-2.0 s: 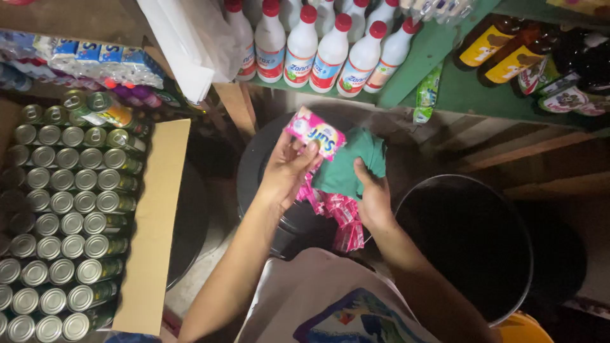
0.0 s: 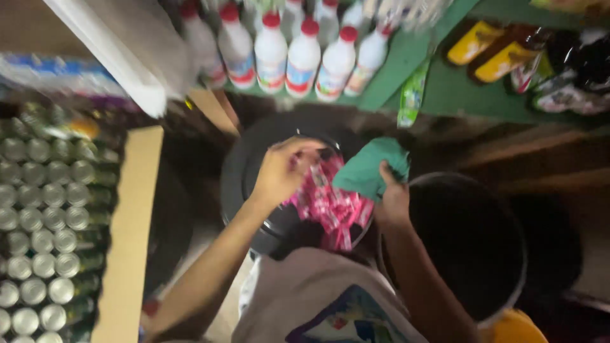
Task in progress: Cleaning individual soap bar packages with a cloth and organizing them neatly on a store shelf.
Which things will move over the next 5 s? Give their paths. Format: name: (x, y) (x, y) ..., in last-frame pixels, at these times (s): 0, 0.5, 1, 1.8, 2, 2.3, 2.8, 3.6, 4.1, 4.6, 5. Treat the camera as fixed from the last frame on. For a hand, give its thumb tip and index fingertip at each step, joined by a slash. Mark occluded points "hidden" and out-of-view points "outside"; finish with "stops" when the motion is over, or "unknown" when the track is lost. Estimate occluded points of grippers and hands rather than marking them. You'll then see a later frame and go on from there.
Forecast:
green cloth: (372, 169) (374, 192) (344, 160) (281, 178) (291, 146) (275, 190) (282, 198) (269, 185) (271, 180) (259, 173) (252, 166)
pink Surf soap bar: hidden (305, 195) (296, 180) (288, 133) (287, 136) (285, 141) hidden hidden hidden (267, 130) (256, 132)
left hand: (312, 158)/(322, 149) (315, 190)/(303, 192) (293, 182)/(290, 175) (250, 138)/(277, 132) (266, 152)/(293, 146) (255, 140)/(282, 135) (259, 154)/(287, 151) (238, 159)/(267, 157) (257, 149)/(286, 147) (259, 125)/(288, 124) (254, 124)/(285, 124)
right hand: (378, 156)/(386, 157) (376, 179)/(389, 180) (333, 169)/(341, 163) (302, 187)/(286, 162) (304, 167)/(296, 137) (290, 196)/(275, 173) (291, 206)/(280, 176) (276, 193)/(267, 168) (279, 187)/(269, 163) (278, 177)/(257, 161) (268, 173)/(247, 156)

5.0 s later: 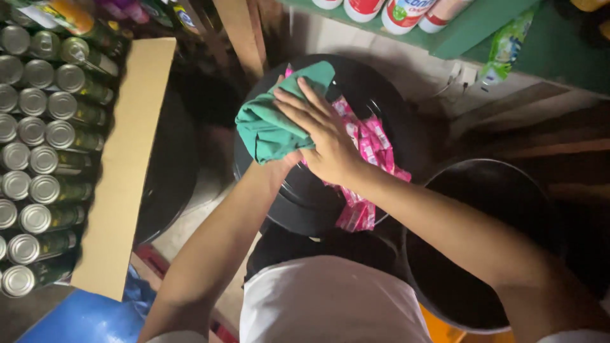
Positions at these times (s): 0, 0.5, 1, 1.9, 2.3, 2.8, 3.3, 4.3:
green cloth: (276, 119) (270, 133) (261, 195) (289, 204) (289, 208) (312, 59) (298, 115) (403, 130)
pink Surf soap bar: (289, 74) (281, 91) (269, 148) hidden hidden hidden (314, 38) hidden
left hand: (288, 63)/(329, 70) (282, 76)/(323, 84) (264, 143)/(307, 153) (272, 128)/(310, 144) (263, 130)/(304, 158) (294, 52)/(302, 86) (322, 51)/(349, 62) unknown
right hand: (293, 132)/(274, 104) (288, 146)/(267, 120) (294, 212)/(263, 181) (312, 215)/(297, 192) (312, 210)/(300, 182) (320, 109)/(333, 22) (324, 136)/(321, 61) (412, 143)/(405, 123)

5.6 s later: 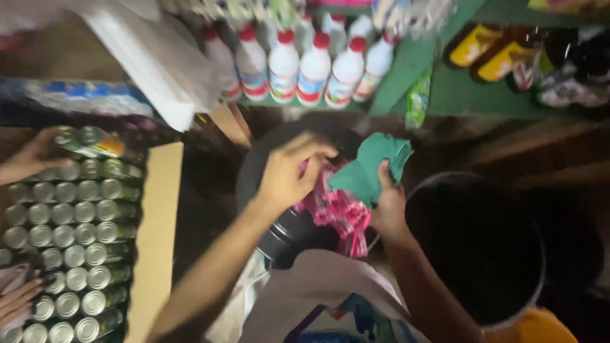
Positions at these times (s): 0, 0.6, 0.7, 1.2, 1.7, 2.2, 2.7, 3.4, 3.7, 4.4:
green cloth: (373, 167) (414, 202) (421, 198) (311, 190) (299, 200) (296, 199) (292, 195) (301, 158) (318, 183) (322, 160)
pink Surf soap bar: hidden (337, 192) (340, 194) (314, 148) (298, 145) (299, 145) (295, 149) (287, 145) (284, 143) (293, 144)
left hand: (317, 157)/(334, 155) (345, 185)/(340, 186) (340, 183)/(341, 182) (305, 159)/(323, 157) (294, 165)/(316, 161) (284, 156)/(309, 151) (276, 152)/(305, 147) (282, 151)/(316, 144) (266, 135)/(290, 132) (303, 169)/(293, 124)
right hand: (370, 179)/(379, 161) (411, 199)/(416, 200) (411, 194)/(420, 195) (321, 197)/(312, 175) (315, 205)/(302, 178) (312, 205)/(296, 178) (297, 197)/(285, 167) (305, 170)/(304, 137) (333, 198)/(332, 202) (315, 143)/(322, 138)

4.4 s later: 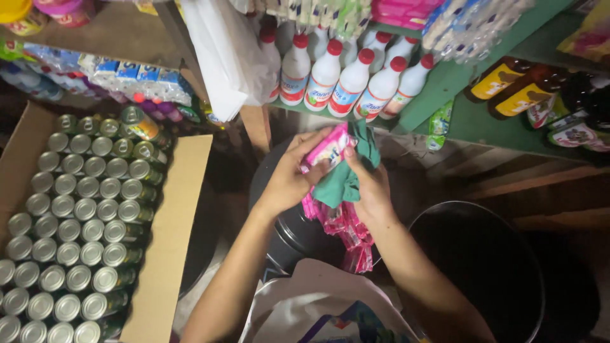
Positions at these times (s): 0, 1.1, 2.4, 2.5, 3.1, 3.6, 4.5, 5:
green cloth: (349, 169) outside (397, 188) (386, 179) (338, 190) (335, 190) (334, 184) (347, 179)
pink Surf soap bar: (326, 150) outside hidden hidden hidden hidden hidden hidden
pink Surf soap bar: hidden hidden (341, 207) (344, 202) (329, 163) (321, 155) (324, 146) hidden
left hand: (335, 174)/(334, 130) outside (339, 203)/(343, 205) (343, 200)/(349, 198) (331, 173)/(345, 181) (326, 180)/(336, 181) (328, 162)/(334, 164) (319, 158)/(327, 159)
right hand: (346, 151)/(351, 149) outside (390, 197)/(394, 193) (380, 193)/(383, 188) (335, 203)/(328, 175) (338, 213)/(331, 181) (330, 203)/(330, 185) (338, 194)/(339, 162)

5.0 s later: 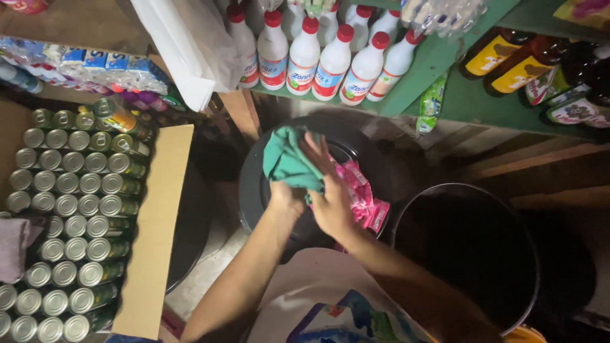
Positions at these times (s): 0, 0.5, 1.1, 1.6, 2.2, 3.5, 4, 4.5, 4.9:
green cloth: (292, 160) (289, 164) (276, 141) (285, 200) (269, 202) stops
pink Surf soap bar: hidden hidden hidden (248, 137) (260, 178) outside outside outside hidden
left hand: (293, 143)/(305, 144) (269, 139)/(280, 140) (269, 130)/(286, 135) (228, 134)/(238, 126) (250, 169)/(255, 159) outside outside outside outside
right hand: (307, 179)/(303, 144) (303, 183)/(300, 154) (299, 165)/(298, 146) (302, 195)/(304, 196) (288, 206)/(297, 184) outside outside outside outside

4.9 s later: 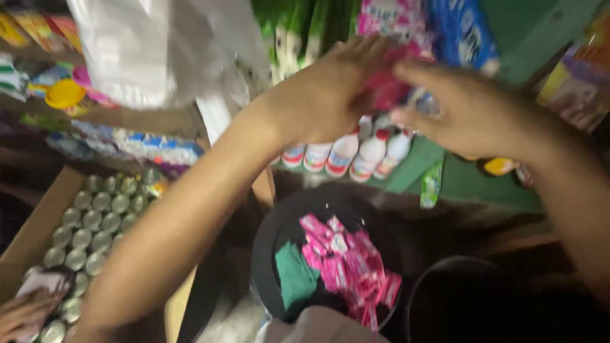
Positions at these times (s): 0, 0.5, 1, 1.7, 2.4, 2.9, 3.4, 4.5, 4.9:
green cloth: (295, 274) (295, 274) (295, 274) (295, 274) (291, 259) (308, 223) (311, 227) (260, 270) (289, 260)
pink Surf soap bar: (315, 229) (315, 229) (315, 229) (322, 189) (257, 242) (291, 177) (306, 206) (224, 265) (272, 249)
left hand: (373, 90)/(390, 40) (329, 155)/(337, 121) (325, 245)/(320, 239) (331, 221)/(321, 213) (268, 287)/(271, 288) (305, 217)/(307, 211) (294, 189)/(323, 204) (270, 209)/(290, 207) (285, 212)/(316, 205)
right hand: (408, 112)/(404, 63) (401, 153)/(409, 121) (368, 292)/(364, 271) (369, 309)/(367, 300) (302, 286)/(307, 268) (299, 252)/(319, 236) (309, 243)/(317, 215) (386, 97)/(408, 88) (310, 233)/(304, 212)

